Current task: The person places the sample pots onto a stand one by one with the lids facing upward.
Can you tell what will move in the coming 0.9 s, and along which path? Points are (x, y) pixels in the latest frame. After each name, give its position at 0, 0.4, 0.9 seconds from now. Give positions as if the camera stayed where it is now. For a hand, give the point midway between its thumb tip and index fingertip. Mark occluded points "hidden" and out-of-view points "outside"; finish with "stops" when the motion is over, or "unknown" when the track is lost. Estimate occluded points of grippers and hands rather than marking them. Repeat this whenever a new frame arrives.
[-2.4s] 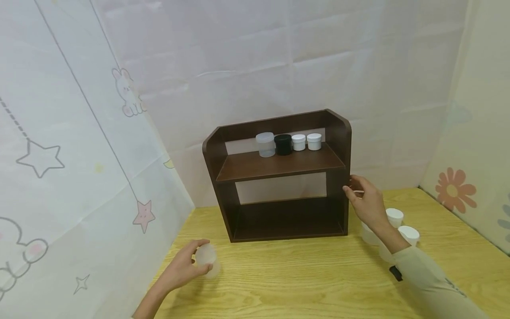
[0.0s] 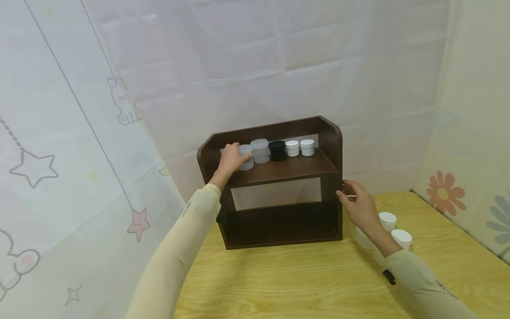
left hand: (250, 149) (248, 147) (242, 140)

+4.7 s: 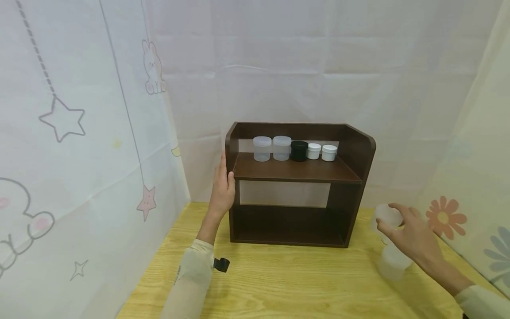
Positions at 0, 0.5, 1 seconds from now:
translucent plastic pot: (386, 222) (378, 197) (312, 164)
right hand: (390, 214) (382, 190) (323, 161)

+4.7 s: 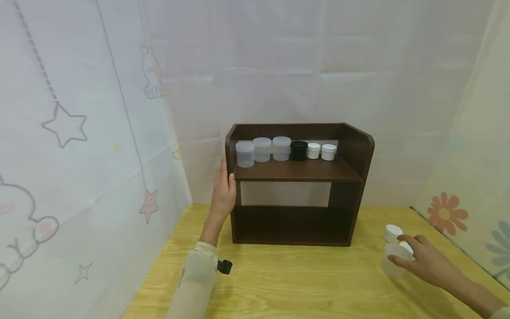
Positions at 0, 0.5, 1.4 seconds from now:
translucent plastic pot: (396, 261) (396, 260) (390, 240)
right hand: (401, 249) (400, 255) (394, 238)

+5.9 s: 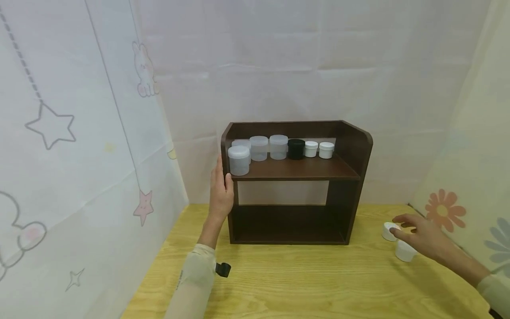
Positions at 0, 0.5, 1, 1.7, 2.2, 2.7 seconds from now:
small white pot: (406, 251) (405, 252) (405, 252) (396, 231) (368, 191) (305, 157)

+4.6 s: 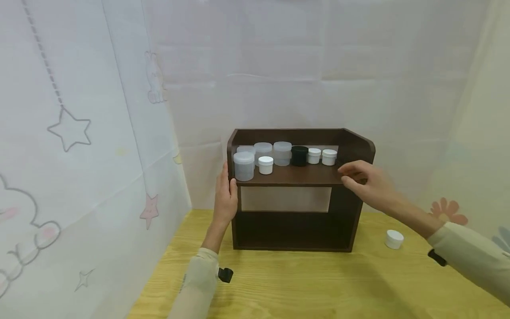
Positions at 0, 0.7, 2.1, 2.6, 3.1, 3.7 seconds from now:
small white pot: (394, 239) (394, 239) (396, 238) (403, 215) (379, 188) (300, 173)

